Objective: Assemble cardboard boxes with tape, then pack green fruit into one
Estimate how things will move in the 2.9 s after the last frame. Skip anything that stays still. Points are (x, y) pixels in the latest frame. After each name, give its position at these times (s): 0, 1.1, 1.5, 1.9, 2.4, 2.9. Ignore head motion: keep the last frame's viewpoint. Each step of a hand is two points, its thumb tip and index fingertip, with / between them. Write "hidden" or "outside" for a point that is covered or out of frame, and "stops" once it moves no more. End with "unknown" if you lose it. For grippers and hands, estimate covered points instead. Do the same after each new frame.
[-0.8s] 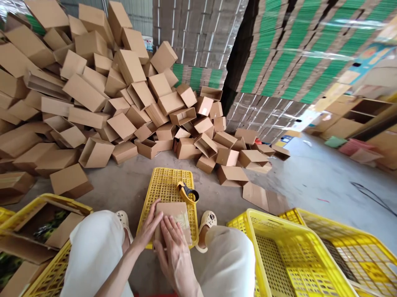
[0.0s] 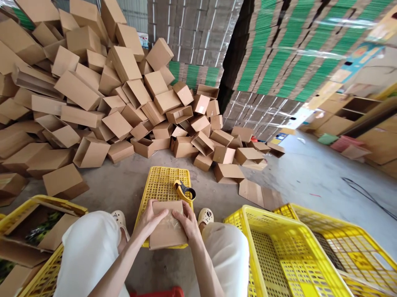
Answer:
left hand: (166, 208)/(158, 202) (165, 205)/(159, 201) (158, 201)/(160, 203) stops
right hand: (174, 210)/(175, 200) (179, 210)/(182, 212) (178, 211)/(176, 210) (163, 207)/(163, 201) (166, 212)/(162, 200) (165, 208)/(163, 200)

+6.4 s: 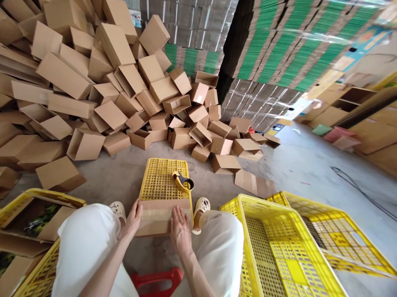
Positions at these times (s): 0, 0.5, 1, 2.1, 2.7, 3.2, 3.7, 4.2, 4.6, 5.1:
left hand: (138, 204)/(138, 199) (144, 209)/(140, 199) (146, 207)/(142, 197) (161, 221)/(164, 210) (153, 209)/(151, 197) (150, 203)/(150, 200) (148, 206)/(148, 197) (148, 209)/(149, 199) (148, 210)/(149, 199) (151, 207)/(149, 200)
right hand: (174, 219)/(173, 207) (187, 217)/(191, 208) (150, 222)/(150, 209) (169, 220)/(167, 209) (172, 207)/(173, 209) (160, 215)/(158, 208) (182, 216)/(181, 207) (185, 206)/(187, 198) (186, 207)/(187, 198) (174, 217)/(173, 204)

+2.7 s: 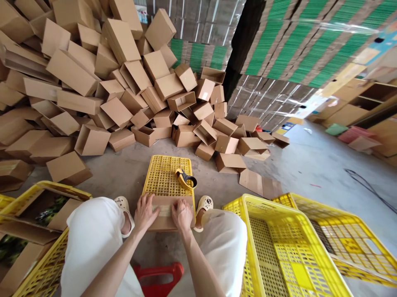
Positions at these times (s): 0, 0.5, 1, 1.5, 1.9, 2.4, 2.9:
right hand: (175, 204)/(176, 206) (164, 212)/(161, 205) (185, 214)/(184, 205) (189, 203)/(190, 196) (189, 205)/(191, 196) (177, 214)/(176, 201) (163, 219)/(162, 206)

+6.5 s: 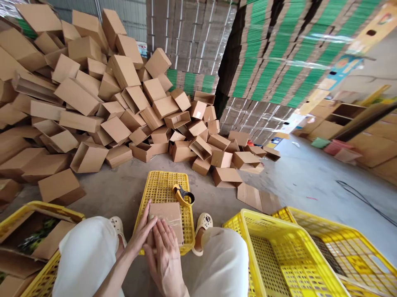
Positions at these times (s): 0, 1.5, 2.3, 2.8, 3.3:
right hand: (149, 246)/(154, 221) (174, 215)/(175, 201) (171, 212)/(173, 200) (165, 222)/(175, 199) (180, 222)/(176, 217)

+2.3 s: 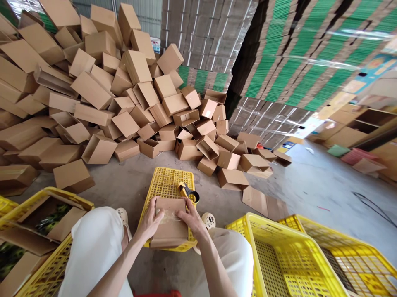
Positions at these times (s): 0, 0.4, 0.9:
right hand: (177, 210)/(179, 199) (171, 219)/(181, 198) (186, 220)/(182, 215)

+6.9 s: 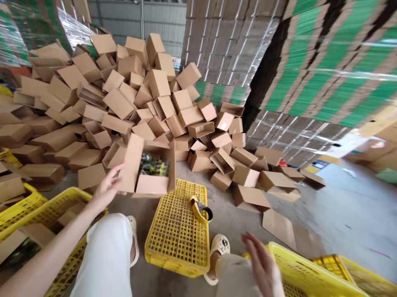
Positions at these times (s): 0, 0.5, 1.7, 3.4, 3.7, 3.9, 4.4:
open cardboard box of green fruit: (151, 168) (187, 232) (181, 231) (183, 230) stops
wrapped green fruit pack: hidden hidden (175, 228) (180, 231) (178, 220) (176, 213) (194, 229)
wrapped green fruit pack: hidden hidden hidden hidden (192, 225) (198, 219) (207, 238)
left hand: (127, 178)/(125, 165) (171, 208)/(173, 209) (168, 234)/(173, 217) (181, 219)/(181, 221) unknown

